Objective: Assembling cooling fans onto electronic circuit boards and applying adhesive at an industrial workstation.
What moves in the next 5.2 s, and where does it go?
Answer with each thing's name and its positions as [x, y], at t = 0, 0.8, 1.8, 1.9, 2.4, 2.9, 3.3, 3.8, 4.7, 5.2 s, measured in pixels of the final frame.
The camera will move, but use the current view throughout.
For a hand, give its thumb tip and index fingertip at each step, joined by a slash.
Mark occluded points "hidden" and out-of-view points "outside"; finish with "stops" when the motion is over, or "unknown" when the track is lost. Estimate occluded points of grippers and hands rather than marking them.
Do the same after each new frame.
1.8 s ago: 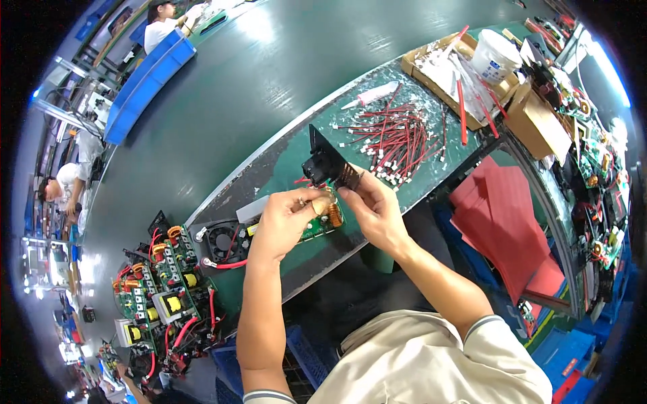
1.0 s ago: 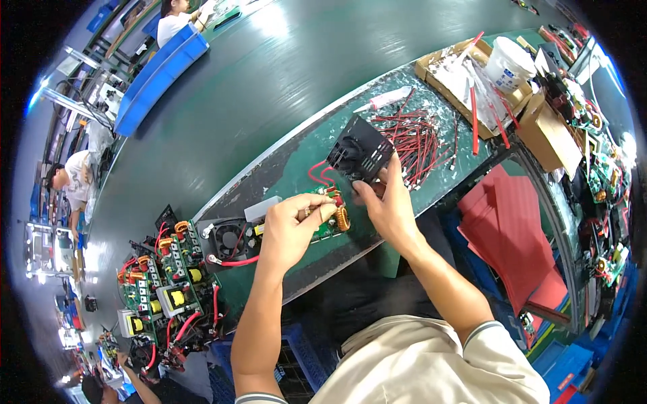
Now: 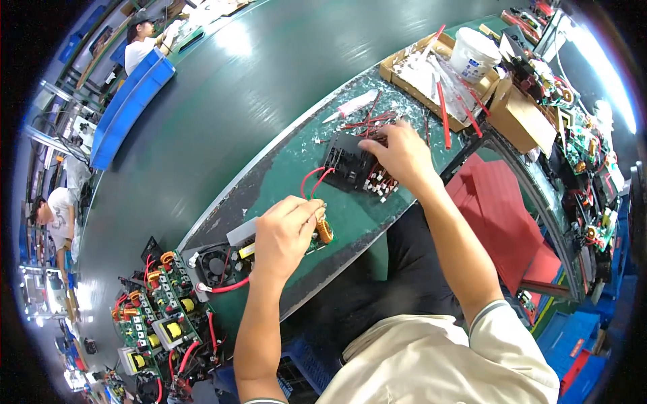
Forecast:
black vented socket panel: [351, 162] [334, 165] [333, 163] [323, 164] [288, 201] [315, 171] [312, 174] [318, 162] [325, 168] [314, 158]
left hand: [315, 213]/[317, 204] [317, 207]/[317, 198] [311, 210]/[313, 198] [307, 209]/[309, 197] [298, 224]/[297, 209] [308, 213]/[307, 203] [310, 216]/[309, 204] [302, 211]/[300, 200] [308, 215]/[313, 204] [297, 200]/[296, 190]
right hand: [369, 138]/[382, 134] [343, 182]/[340, 166] [338, 194]/[338, 174] [332, 200]/[330, 181] [323, 222]/[308, 195] [326, 202]/[324, 197] [327, 202]/[322, 189] [327, 194]/[332, 189] [333, 199]/[342, 211] [314, 188]/[324, 177]

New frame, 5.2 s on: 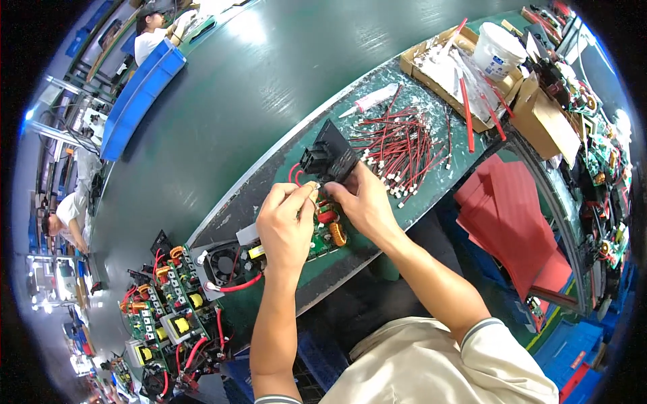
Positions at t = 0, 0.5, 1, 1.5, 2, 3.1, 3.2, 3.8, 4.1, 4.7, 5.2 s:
green circuit board with cooling fan: [263, 247] [260, 249] [259, 249] [278, 241] [279, 238] [273, 241] [273, 241] [273, 241] [273, 241] [271, 246] [271, 248]
black vented socket panel: [330, 155] [308, 166] [311, 157] [306, 148] stops
red-handled adhesive brush: [467, 112] [467, 112] [467, 112] [467, 112] [467, 112] [491, 91] [491, 92] [515, 85] [470, 157] [404, 247] [380, 255]
left hand: [310, 198]/[309, 187] [305, 201]/[305, 193] [306, 194]/[302, 183] [316, 252]/[284, 212] [314, 246]/[278, 203] [292, 284]/[283, 277] [292, 283]/[282, 275] [297, 282]/[285, 276] [308, 270]/[276, 255] [313, 261]/[262, 245] [315, 259]/[260, 243]
right hand: [329, 185]/[340, 173] [333, 194]/[327, 167] [329, 182]/[334, 170] [333, 243]/[311, 199] [334, 236]/[317, 201] [469, 83]/[470, 79] [469, 85]/[470, 80] [493, 89]/[487, 78] [460, 160]/[450, 146] [367, 246]/[359, 236] [350, 247]/[338, 242]

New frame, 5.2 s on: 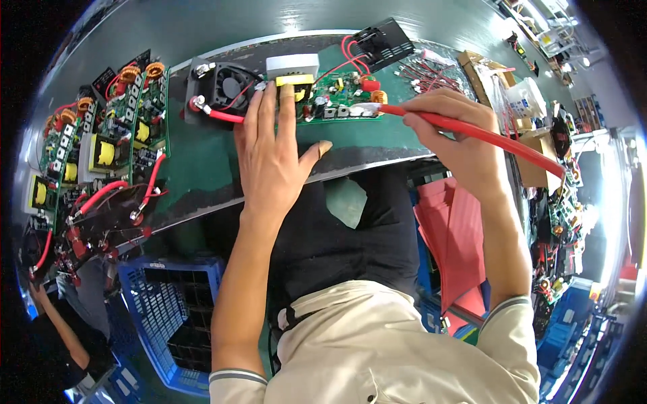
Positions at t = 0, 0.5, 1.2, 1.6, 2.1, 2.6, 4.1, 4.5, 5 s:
green circuit board with cooling fan: [300, 93] [294, 92] [300, 89] [299, 92] outside stops
red-handled adhesive brush: [463, 128] [443, 119] [485, 128] [452, 118] [537, 103] [508, 143] hidden [499, 114] [499, 114]
left hand: [321, 142]/[288, 84] [324, 143]/[289, 82] [321, 145]/[287, 85] [321, 147]/[287, 88] [321, 147]/[290, 87] [284, 148]/[265, 106] outside unknown
right hand: [413, 121]/[407, 109] [396, 106]/[388, 93] [444, 129]/[439, 113] [397, 117]/[393, 103] [498, 84]/[498, 71] [500, 124]/[502, 113] [383, 159]/[381, 135] [389, 143]/[382, 129] [383, 146]/[379, 127]

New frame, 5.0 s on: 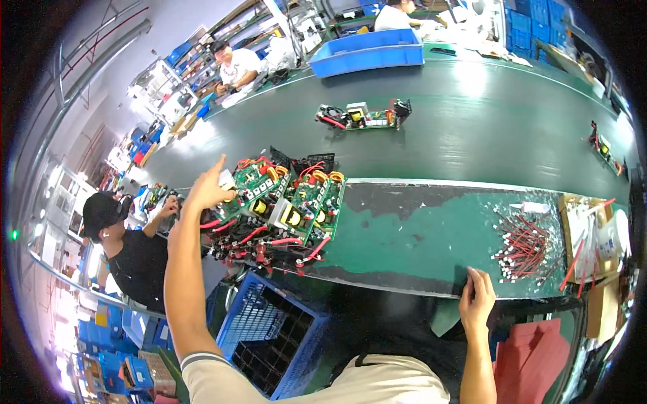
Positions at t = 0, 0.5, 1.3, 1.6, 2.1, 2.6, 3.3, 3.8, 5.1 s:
green circuit board with cooling fan: [235, 192] [374, 143] [438, 237] stops
left hand: [232, 195]/[224, 157] [340, 156]/[400, 115] [424, 190]/[433, 166] [417, 183]/[419, 174] [422, 186]/[427, 179] [431, 265]/[441, 198] [424, 305]/[458, 236] [421, 238]/[423, 229] [419, 243]/[419, 206]
right hand: [472, 284]/[472, 269] [563, 275]/[562, 261] [482, 218]/[485, 203] [475, 217]/[475, 206] [437, 211]/[438, 200] [448, 265]/[444, 254] [439, 302]/[441, 296] [454, 265]/[450, 264] [429, 266]/[425, 248]

